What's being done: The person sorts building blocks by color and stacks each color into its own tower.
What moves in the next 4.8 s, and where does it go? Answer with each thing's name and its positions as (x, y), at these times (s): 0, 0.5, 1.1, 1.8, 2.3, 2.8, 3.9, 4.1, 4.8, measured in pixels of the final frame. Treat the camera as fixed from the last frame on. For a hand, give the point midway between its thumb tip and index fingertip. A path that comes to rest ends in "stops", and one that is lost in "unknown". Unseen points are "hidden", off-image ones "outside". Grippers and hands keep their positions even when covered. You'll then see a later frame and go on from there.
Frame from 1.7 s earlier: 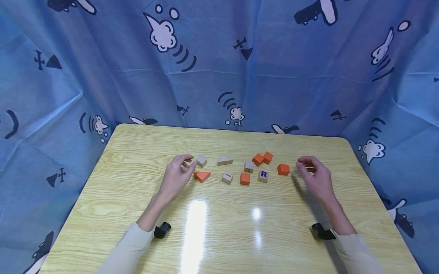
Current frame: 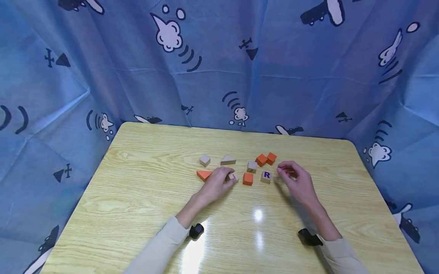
wooden cube with dark marking: (233, 178) (234, 183) (220, 193) (200, 196) (193, 197) (192, 197) stops
wooden cube with letter R: (266, 177) (266, 177) (266, 177) (266, 176) (266, 180) (265, 187) (238, 198) (233, 198) (215, 193)
left hand: (242, 175) (243, 182) (229, 193) (210, 197) (203, 198) (201, 198) (200, 195) stops
right hand: (285, 168) (282, 168) (279, 169) (274, 174) (273, 179) (270, 187) (242, 200) (237, 199) (220, 194)

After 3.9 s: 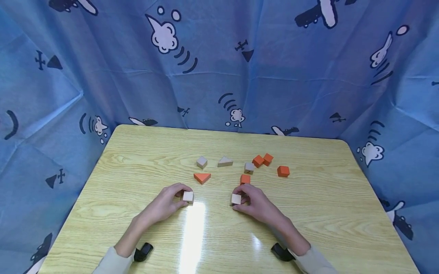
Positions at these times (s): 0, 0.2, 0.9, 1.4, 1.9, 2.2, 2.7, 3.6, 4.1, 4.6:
wooden cube with letter R: (236, 199) (230, 199) (213, 195) (204, 195) stops
plain wooden cube: (248, 168) (248, 168) (248, 168) (248, 168) (248, 168) (248, 168) (248, 168) (247, 168) (245, 165) (231, 174)
right hand: (240, 201) (235, 201) (217, 196) (209, 197) (206, 197) (206, 198) (222, 181) (253, 167) (249, 165) (235, 173)

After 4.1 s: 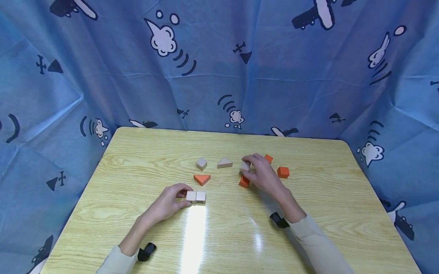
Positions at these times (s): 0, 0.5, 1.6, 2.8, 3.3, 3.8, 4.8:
plain wooden cube: (245, 166) (231, 175) (197, 191) (191, 193) stops
right hand: (249, 166) (235, 174) (202, 191) (196, 194) (202, 171) (203, 163) (206, 166)

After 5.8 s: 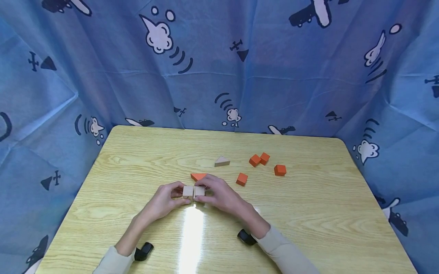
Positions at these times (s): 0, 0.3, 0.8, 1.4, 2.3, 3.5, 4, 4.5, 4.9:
wooden triangular block: (222, 161) (222, 161) (222, 161) (222, 161) (219, 162) (200, 183) (194, 189) stops
right hand: (202, 193) (201, 193) (204, 185) (222, 163) (225, 163) (203, 184) (196, 192) stops

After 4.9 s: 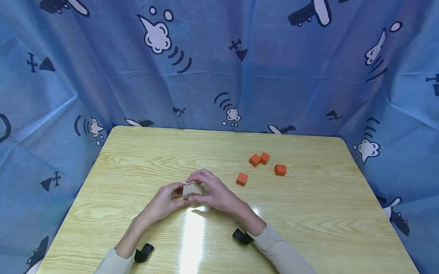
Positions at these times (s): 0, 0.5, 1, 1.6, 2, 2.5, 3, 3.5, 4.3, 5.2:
orange cube: (241, 179) (241, 179) (241, 179) (241, 179) (241, 179) (242, 178) (242, 179) (244, 181) (247, 196) (248, 198)
left hand: (198, 196) (197, 188) (207, 186) (230, 186) (243, 186) (251, 178) (251, 173) (253, 180) (257, 198) (258, 200)
right hand: (196, 191) (210, 184) (235, 176) (260, 171) (269, 171) (281, 170) (288, 168) (290, 168) (285, 169) (280, 177)

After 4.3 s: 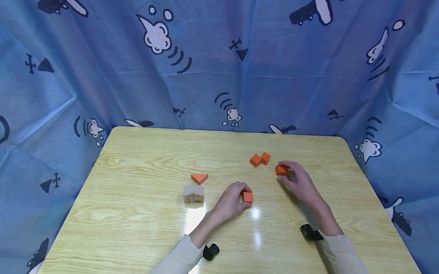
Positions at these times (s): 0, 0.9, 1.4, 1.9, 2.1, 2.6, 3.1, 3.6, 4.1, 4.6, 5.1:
orange cube: (281, 170) (276, 177) (265, 184) (260, 192) (259, 194) stops
orange cube: (256, 161) (256, 161) (256, 161) (256, 161) (256, 161) (256, 161) (256, 161) (256, 161) (254, 162) (255, 165) (258, 173)
right hand: (286, 170) (281, 177) (272, 185) (266, 192) (265, 194) (264, 194) (270, 172) (264, 161) (260, 162) (262, 166) (266, 174)

